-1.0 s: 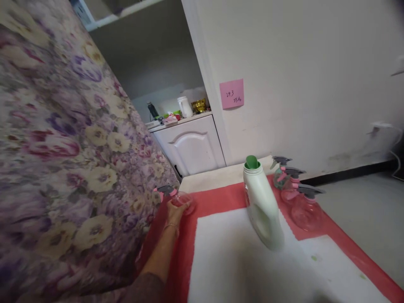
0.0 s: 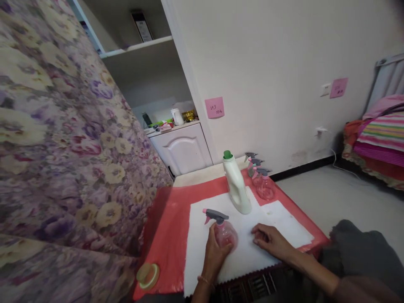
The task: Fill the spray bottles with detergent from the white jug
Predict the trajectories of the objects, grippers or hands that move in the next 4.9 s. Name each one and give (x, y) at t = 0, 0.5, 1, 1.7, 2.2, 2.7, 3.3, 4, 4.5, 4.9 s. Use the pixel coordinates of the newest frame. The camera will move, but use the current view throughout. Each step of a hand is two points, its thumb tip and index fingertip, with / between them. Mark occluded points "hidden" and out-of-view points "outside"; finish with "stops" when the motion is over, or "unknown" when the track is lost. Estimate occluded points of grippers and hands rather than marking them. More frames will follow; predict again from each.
clear pink spray bottle body: (206, 216) (229, 235) (234, 232) (236, 237) (235, 236) (234, 235) (239, 240) (234, 242) (236, 240) (238, 237)
grey and pink spray head with tube: (195, 202) (220, 217) (220, 218) (214, 218) (209, 218) (204, 217) (205, 219) (189, 220) (169, 223) (162, 220)
right hand: (254, 241)/(253, 237) (232, 255)/(225, 224) (232, 249)/(229, 222) (235, 248)/(231, 228) unknown

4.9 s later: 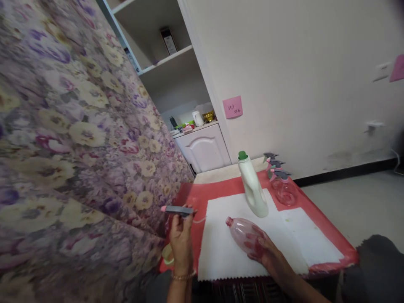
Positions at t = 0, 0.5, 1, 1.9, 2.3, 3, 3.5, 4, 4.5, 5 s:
clear pink spray bottle body: (247, 237) (247, 238) (246, 239) (243, 236) (237, 235) (235, 229) (236, 232) (235, 233) (235, 233) (230, 231)
grey and pink spray head with tube: (179, 210) (196, 220) (207, 226) stops
white detergent jug with green spout: (253, 186) (253, 186) (253, 186) (253, 186) (253, 186) (253, 186) (253, 186) (249, 185) (247, 185) (259, 201)
right hand: (259, 237)/(252, 227) (259, 238)/(251, 229) (257, 238)/(250, 232) (256, 235)/(247, 232) (252, 236)/(245, 233) (261, 226)/(260, 224) (255, 199)/(257, 193) (248, 194)/(250, 189) (242, 192)/(244, 187) (251, 199)/(258, 200)

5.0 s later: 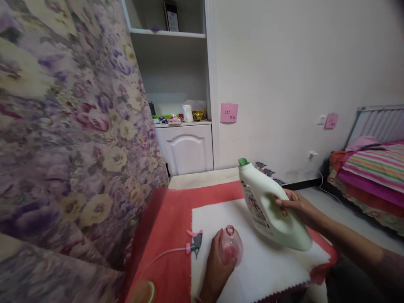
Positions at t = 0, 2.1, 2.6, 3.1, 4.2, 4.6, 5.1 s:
white detergent jug with green spout: (271, 207) hidden (299, 232) hidden (297, 226) stops
left hand: (233, 257)/(223, 232) (234, 236)/(234, 230) stops

